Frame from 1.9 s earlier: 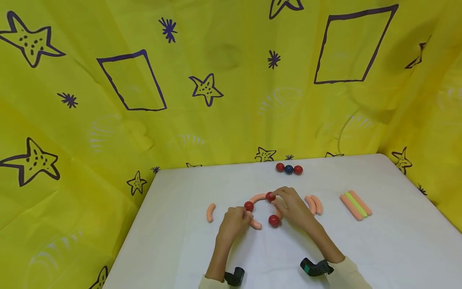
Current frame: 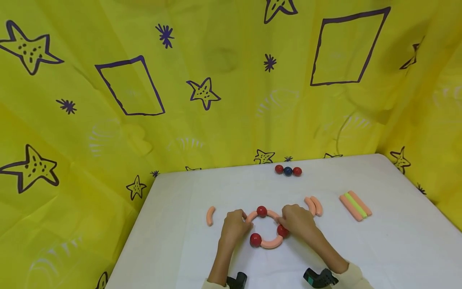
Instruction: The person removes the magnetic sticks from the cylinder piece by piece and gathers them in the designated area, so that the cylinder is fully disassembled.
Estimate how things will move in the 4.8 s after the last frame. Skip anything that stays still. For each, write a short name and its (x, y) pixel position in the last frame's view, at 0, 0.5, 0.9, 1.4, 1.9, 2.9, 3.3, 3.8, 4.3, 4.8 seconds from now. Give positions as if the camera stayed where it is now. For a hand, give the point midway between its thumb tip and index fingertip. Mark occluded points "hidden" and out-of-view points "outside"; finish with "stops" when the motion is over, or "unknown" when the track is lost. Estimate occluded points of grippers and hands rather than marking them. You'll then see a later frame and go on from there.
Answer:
curved peach magnetic stick: (250, 218) (249, 218) (250, 218) (248, 219) (241, 215) (204, 213) stops
left hand: (253, 223) (253, 223) (252, 223) (253, 222) (246, 218) (206, 220) (205, 218) (203, 212) (221, 204) (248, 217)
right hand: (285, 223) (266, 210) (265, 210) (265, 209) (265, 209) (265, 209) (268, 209) (273, 211) stops

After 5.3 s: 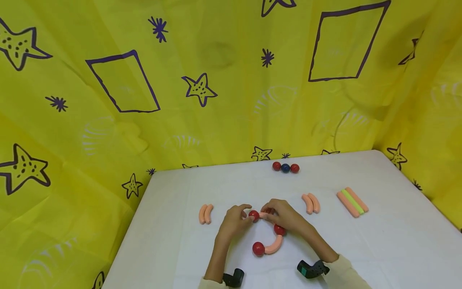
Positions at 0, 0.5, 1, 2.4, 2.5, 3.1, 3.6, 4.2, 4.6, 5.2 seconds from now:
red magnetic ball: (253, 216) (253, 216) (252, 217) (248, 213) (249, 213) (252, 198) (256, 181) (262, 170) (269, 164) (269, 164)
left hand: (255, 214) (259, 218) (258, 219) (253, 213) (253, 213) (257, 199) (260, 181) (259, 178) (260, 181) (265, 192)
right hand: (265, 216) (265, 216) (266, 214) (270, 215) (271, 215) (272, 216) (272, 216) (272, 215) (273, 215) (277, 223)

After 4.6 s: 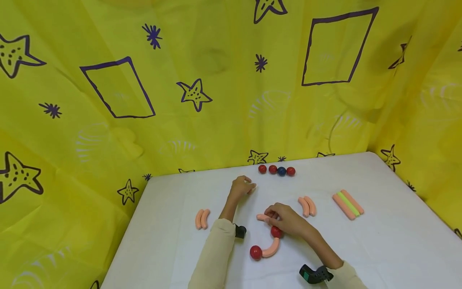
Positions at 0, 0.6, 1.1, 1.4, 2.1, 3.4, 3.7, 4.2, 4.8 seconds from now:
curved peach magnetic stick: (265, 218) (266, 218) (265, 217) (261, 215) (253, 220) (250, 223) (248, 220) (211, 202) (191, 218)
red magnetic ball: (276, 231) (276, 230) (275, 225) (273, 217) (265, 217) stops
curved peach magnetic stick: (272, 250) (273, 249) (276, 245) (281, 234) hidden (281, 233) stops
red magnetic ball: (256, 252) (256, 252) (261, 250) (274, 247) (281, 243) (279, 244) stops
left hand: (256, 184) (261, 196) (264, 209) (261, 217) (256, 225) (255, 227) (253, 222) (216, 203) (193, 216)

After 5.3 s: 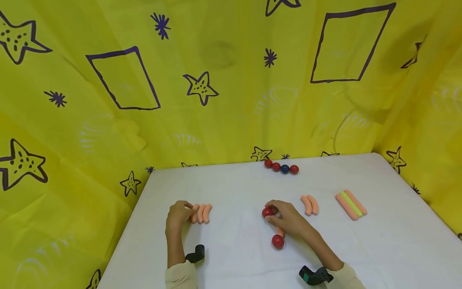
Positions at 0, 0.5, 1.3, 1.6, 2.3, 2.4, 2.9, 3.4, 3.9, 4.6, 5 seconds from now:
red magnetic ball: (267, 213) (267, 213) (267, 214) (267, 213) (267, 214) (267, 214) (274, 206) stops
curved peach magnetic stick: (280, 230) (280, 229) (280, 228) (279, 228) (280, 226) (279, 226) (274, 222) (269, 220) stops
red magnetic ball: (278, 241) (278, 241) (278, 241) (278, 241) (278, 241) (278, 241) (260, 226) (256, 220) (256, 219) (247, 215) (248, 215)
left hand: (196, 210) (197, 210) (195, 208) (195, 200) (217, 196) (222, 198) (242, 208) (257, 217) (262, 221) (254, 217) (254, 217)
right hand: (269, 214) (273, 215) (274, 216) (274, 215) (281, 225) (281, 227) (278, 221) (272, 219) (266, 223) stops

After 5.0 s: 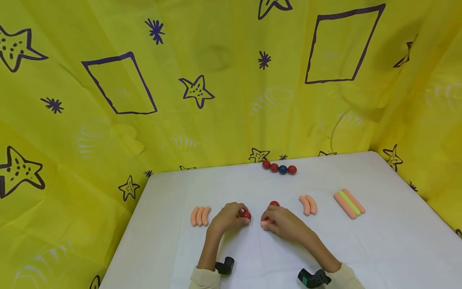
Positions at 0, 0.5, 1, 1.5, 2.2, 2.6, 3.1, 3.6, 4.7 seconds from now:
red magnetic ball: (246, 216) (246, 216) (245, 216) (247, 212) (255, 186) (255, 176) (257, 174) (256, 172) (259, 168)
left hand: (252, 218) (252, 219) (252, 220) (252, 214) (260, 188) (261, 176) (261, 176) (260, 176) (261, 180)
right hand: (266, 226) (266, 224) (273, 203) (277, 203) (275, 206) stops

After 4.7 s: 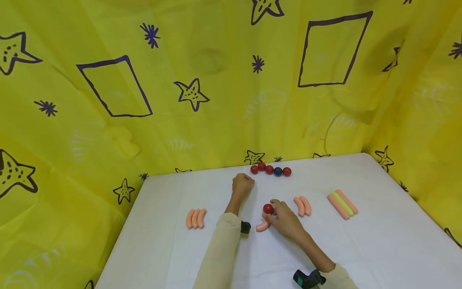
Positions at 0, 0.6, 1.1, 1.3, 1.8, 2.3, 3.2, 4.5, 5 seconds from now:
red magnetic ball: (268, 209) (262, 208) (255, 215) (255, 217) (255, 217) (255, 217) (254, 216) (246, 176) (247, 173)
curved peach magnetic stick: (264, 225) (262, 223) (264, 218) (263, 218) (264, 219) (265, 217) (266, 214) (271, 212) (272, 211)
left hand: (256, 182) (258, 187) (258, 199) (258, 207) (260, 218) (260, 220) (260, 218) (250, 177) (251, 174)
right hand: (271, 209) (266, 212) (263, 216) (263, 217) (264, 219) (265, 218) (268, 215) (275, 214) (276, 213)

